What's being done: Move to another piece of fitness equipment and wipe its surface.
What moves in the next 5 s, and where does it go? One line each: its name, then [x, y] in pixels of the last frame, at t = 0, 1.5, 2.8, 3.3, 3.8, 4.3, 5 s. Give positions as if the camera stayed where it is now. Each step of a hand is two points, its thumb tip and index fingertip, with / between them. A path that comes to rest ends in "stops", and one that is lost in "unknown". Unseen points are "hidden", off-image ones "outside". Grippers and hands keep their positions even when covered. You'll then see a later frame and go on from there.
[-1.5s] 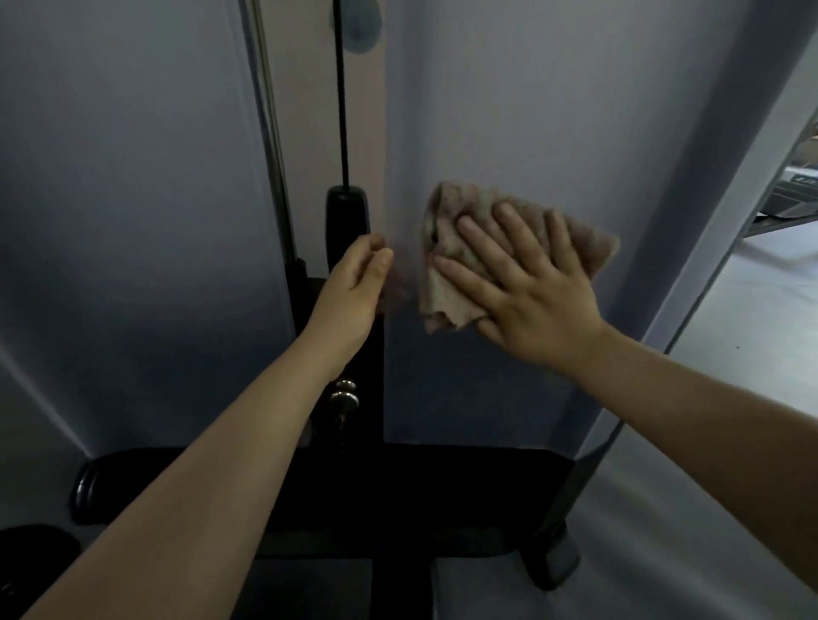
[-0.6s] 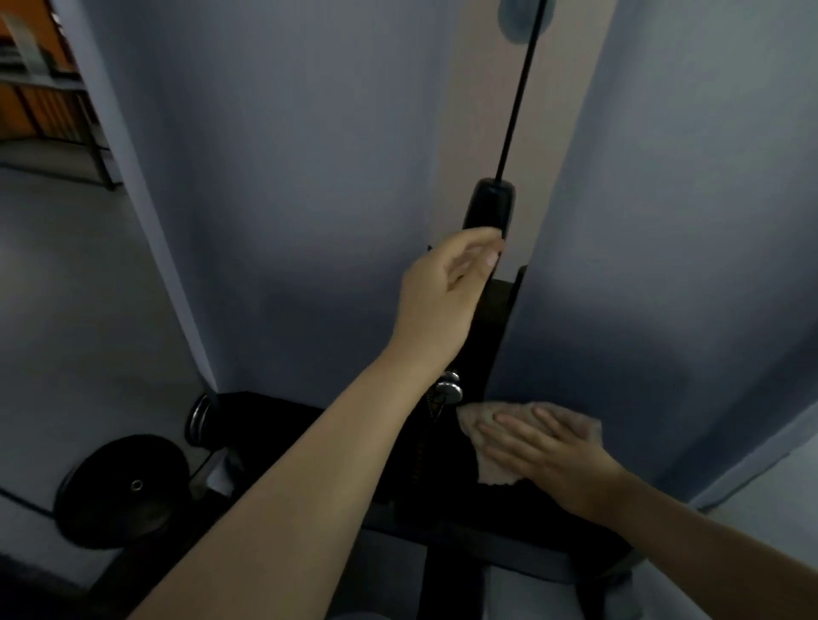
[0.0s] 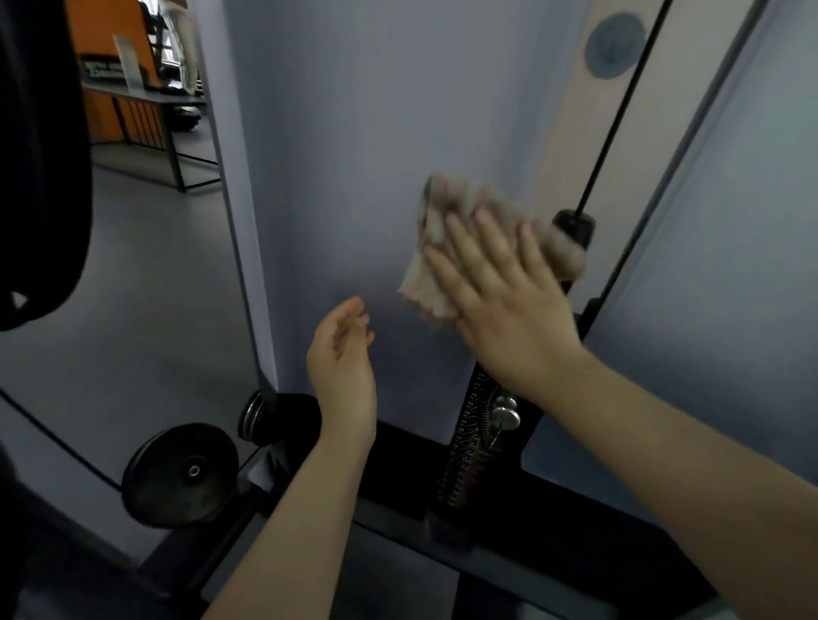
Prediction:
beige-pink cleaning cloth: [476, 240] [293, 334] [433, 469] [447, 392] [482, 257] outside hidden
left hand: [354, 315]/[360, 296] [259, 390]/[255, 364] [543, 272]/[544, 290] [549, 122]/[508, 111] outside outside unknown
right hand: [460, 291]/[436, 225] [280, 376]/[236, 344] [440, 465]/[432, 447] [466, 357]/[456, 377] [493, 262]/[504, 224] outside unknown

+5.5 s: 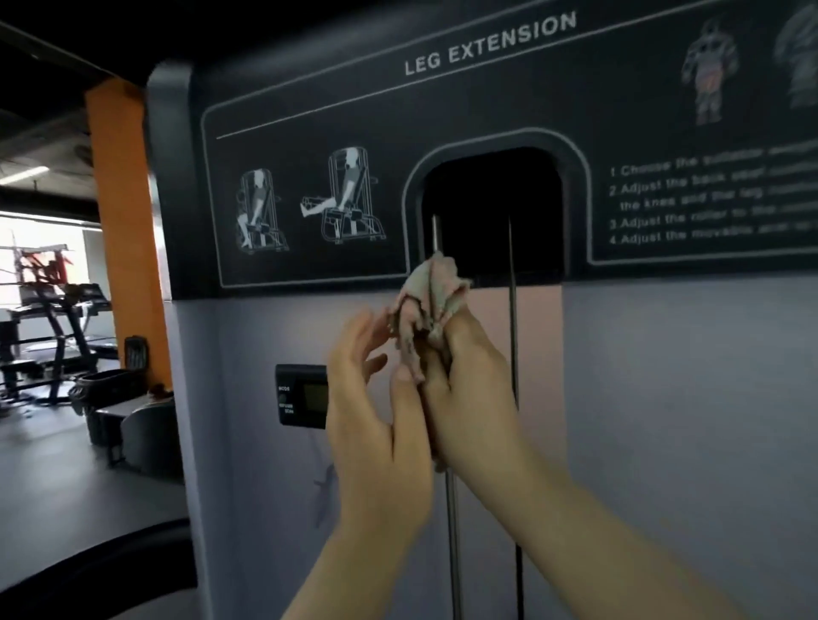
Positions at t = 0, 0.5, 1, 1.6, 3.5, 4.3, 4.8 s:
beige-pink cleaning cloth: [428, 307] [483, 427] [524, 322] [573, 500] outside outside outside
left hand: [403, 363]/[392, 301] [408, 436]/[411, 425] [555, 327]/[593, 331] [592, 478]/[604, 479] outside outside unknown
right hand: [425, 305]/[389, 307] [491, 419]/[484, 379] [546, 355]/[495, 306] [715, 600]/[706, 506] outside outside outside

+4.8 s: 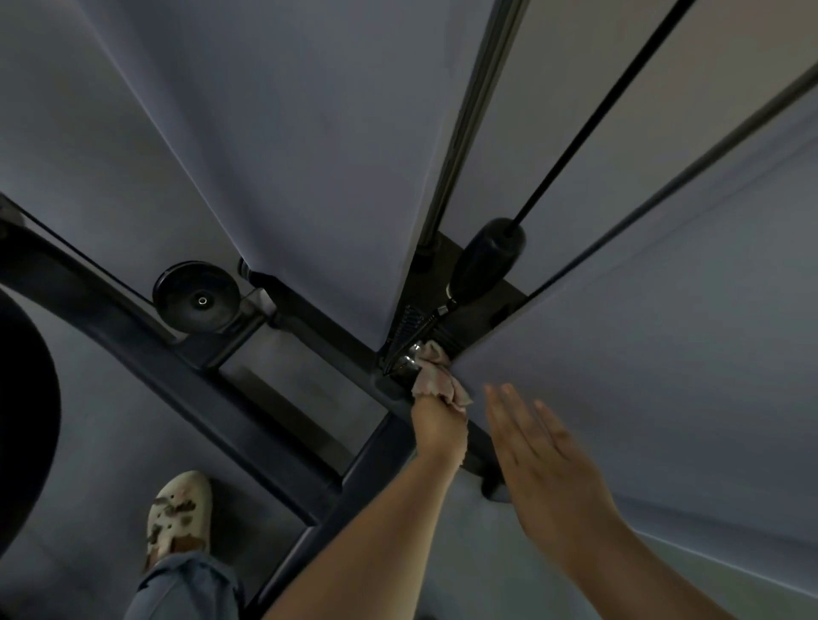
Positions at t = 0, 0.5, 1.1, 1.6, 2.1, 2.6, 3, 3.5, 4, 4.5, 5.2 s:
beige-pink cleaning cloth: [451, 386] [442, 404] [747, 154] hidden hidden hidden hidden hidden hidden hidden hidden
right hand: [527, 469]/[495, 399] [517, 456]/[520, 428] unknown

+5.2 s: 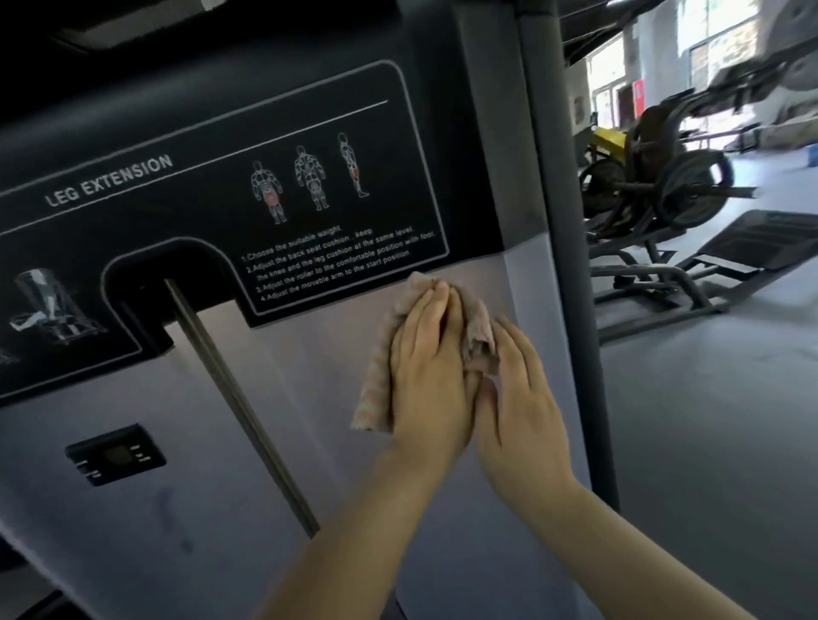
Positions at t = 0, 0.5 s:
beige-pink cleaning cloth: [419, 348] [457, 325]
left hand: [472, 326]/[455, 297] [509, 324]/[470, 273]
right hand: [482, 371]/[485, 315] [535, 347]/[531, 295]

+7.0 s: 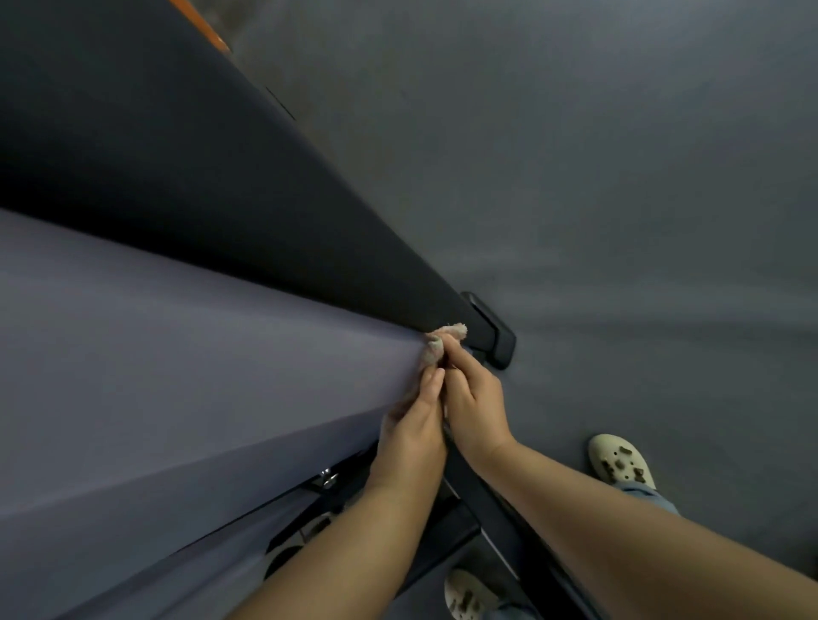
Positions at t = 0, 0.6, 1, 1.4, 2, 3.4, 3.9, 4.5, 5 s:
beige-pink cleaning cloth: [438, 348] [451, 371] [442, 382] [452, 377] [467, 366] outside hidden hidden hidden
left hand: [442, 371]/[460, 366] [437, 437]/[441, 414] [447, 403]/[436, 383] [452, 379]/[435, 384] [467, 378]/[458, 383] outside unknown
right hand: [445, 368]/[426, 333] [458, 370]/[444, 344] [457, 382]/[437, 350] [471, 370]/[458, 340] [471, 375]/[464, 355] unknown

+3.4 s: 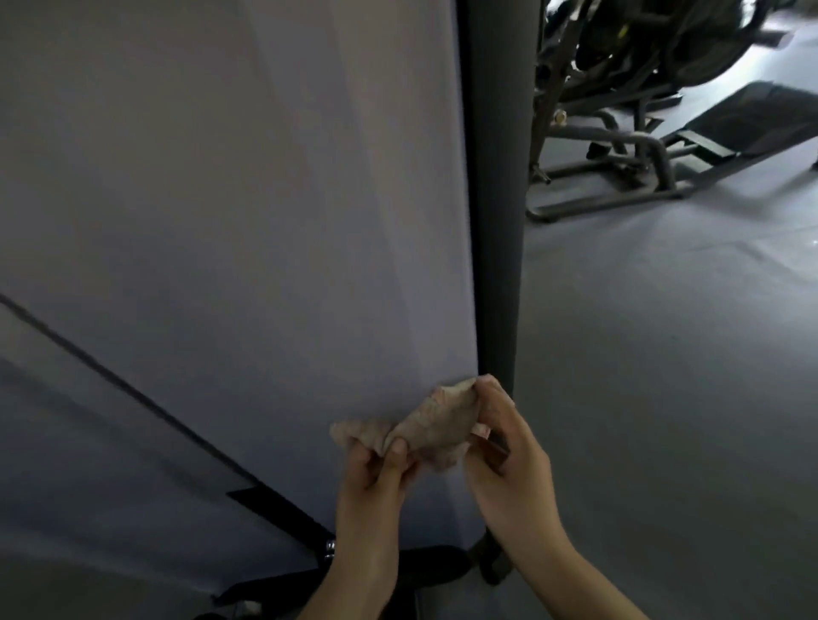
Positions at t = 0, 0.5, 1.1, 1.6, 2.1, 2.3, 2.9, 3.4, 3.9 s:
beige-pink cleaning cloth: [428, 427] outside outside outside outside outside outside outside outside
left hand: [397, 437]/[391, 408] outside outside outside outside outside outside outside outside
right hand: [463, 449]/[472, 386] [57, 497]/outside outside outside outside outside outside outside outside

